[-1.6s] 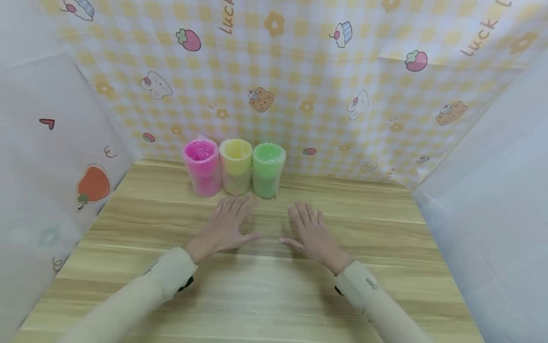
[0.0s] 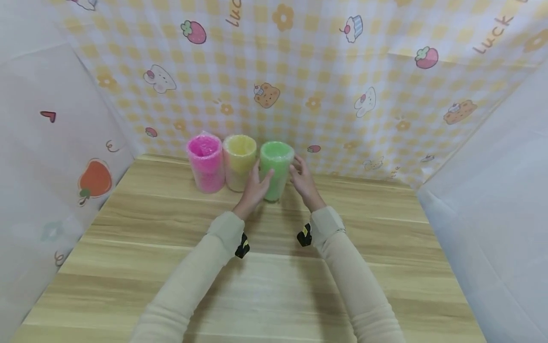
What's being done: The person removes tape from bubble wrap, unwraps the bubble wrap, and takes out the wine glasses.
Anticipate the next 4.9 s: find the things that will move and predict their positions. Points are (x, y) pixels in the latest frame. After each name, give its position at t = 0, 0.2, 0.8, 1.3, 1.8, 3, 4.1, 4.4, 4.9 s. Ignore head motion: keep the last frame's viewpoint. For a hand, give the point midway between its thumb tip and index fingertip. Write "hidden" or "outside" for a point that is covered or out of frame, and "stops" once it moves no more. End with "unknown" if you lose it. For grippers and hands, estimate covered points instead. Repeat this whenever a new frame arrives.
green plastic wine glass: (276, 170) (277, 173) (279, 204) (275, 238) (275, 248) (272, 254) stops
clear bubble wrap sheet: (276, 174) (277, 179) (279, 209) (274, 244) (274, 253) (271, 260) stops
left hand: (262, 163) (263, 163) (262, 186) (261, 223) (264, 236) (272, 234) stops
right hand: (288, 158) (292, 161) (294, 186) (289, 222) (287, 233) (282, 242) (282, 248) stops

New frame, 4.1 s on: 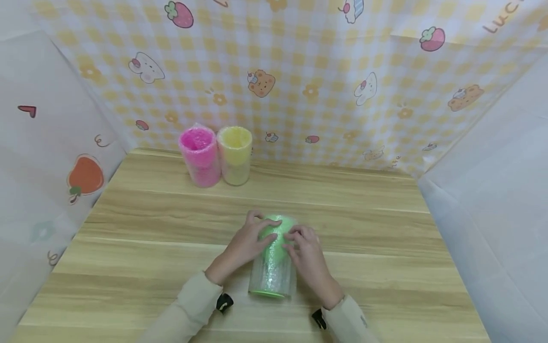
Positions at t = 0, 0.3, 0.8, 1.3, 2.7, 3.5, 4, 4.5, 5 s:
small piece of clear tape: hidden hidden hidden hidden hidden (286, 237) (283, 242) (290, 243) (299, 244)
right hand: (280, 244) (279, 246) (280, 246) (281, 247) (278, 243) (285, 240) (281, 246) (288, 244) (300, 245)

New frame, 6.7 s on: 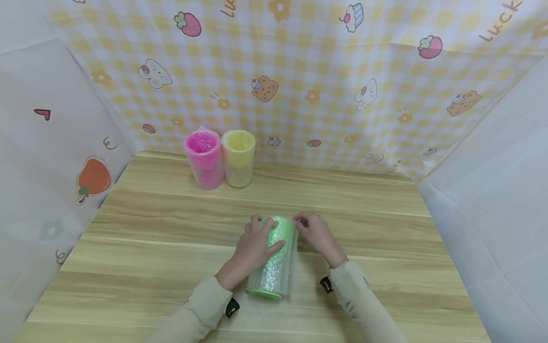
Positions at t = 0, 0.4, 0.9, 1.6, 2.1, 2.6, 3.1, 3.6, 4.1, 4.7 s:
clear bubble wrap sheet: (276, 258) (277, 258) (279, 259) (282, 260) (284, 260) (285, 260) (286, 260) (285, 259) (289, 259) (290, 258)
left hand: (278, 235) (279, 236) (279, 236) (281, 237) (290, 238) stops
right hand: (291, 222) (295, 223) (301, 228) (289, 222) (292, 223) (302, 220) (294, 219) (304, 212) (307, 206) (314, 258)

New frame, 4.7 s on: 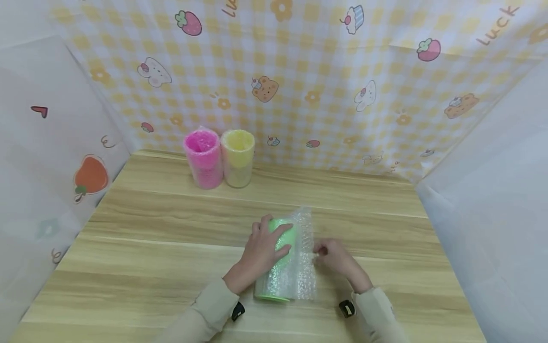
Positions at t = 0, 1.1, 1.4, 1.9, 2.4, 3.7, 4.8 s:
green plastic wine glass: (278, 258) (278, 258) (271, 257) (268, 257) (249, 254) (240, 253) (240, 253)
clear bubble wrap sheet: (289, 258) (287, 258) (281, 258) (279, 258) (267, 260) (253, 256) (254, 247)
left hand: (289, 237) (286, 237) (270, 233) (273, 241) (250, 238) (210, 230) (219, 223)
right hand: (313, 258) (296, 254) (292, 257) (288, 254) stops

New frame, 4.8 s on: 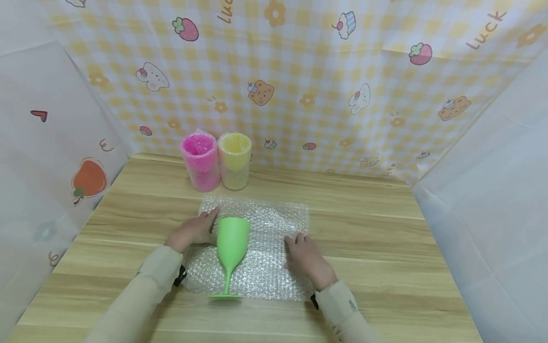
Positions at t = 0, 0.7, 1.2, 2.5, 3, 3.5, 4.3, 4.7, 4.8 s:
green plastic wine glass: (231, 252) (231, 252) (231, 252) (255, 253) (285, 254) (333, 217) (333, 208) stops
left hand: (216, 225) (213, 236) (205, 260) (204, 265) stops
right hand: (282, 253) (281, 256) (282, 256) (254, 286) (284, 284) (314, 239) (322, 225) (318, 240) (315, 243)

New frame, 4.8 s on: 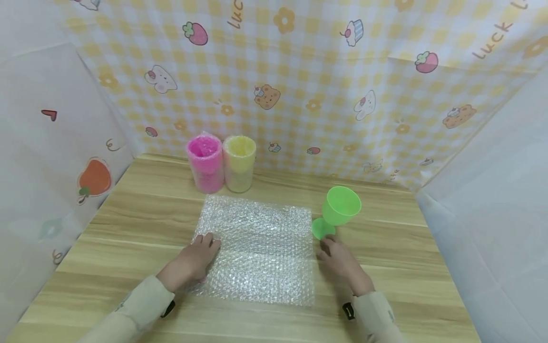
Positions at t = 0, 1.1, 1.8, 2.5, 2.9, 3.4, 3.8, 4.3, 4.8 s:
green plastic wine glass: (337, 212) (331, 177) (325, 172) stops
clear bubble wrap sheet: (254, 249) (254, 249) (254, 249) (254, 249) (255, 250) (287, 251) (323, 263) (337, 269) (363, 251)
left hand: (206, 268) (205, 268) (205, 268) (206, 265) (207, 263) (236, 256) (285, 287) (293, 275) (322, 256)
right hand: (318, 247) (318, 213) (319, 208) (312, 233) (304, 245) (335, 260) (364, 295) (378, 320) (383, 306)

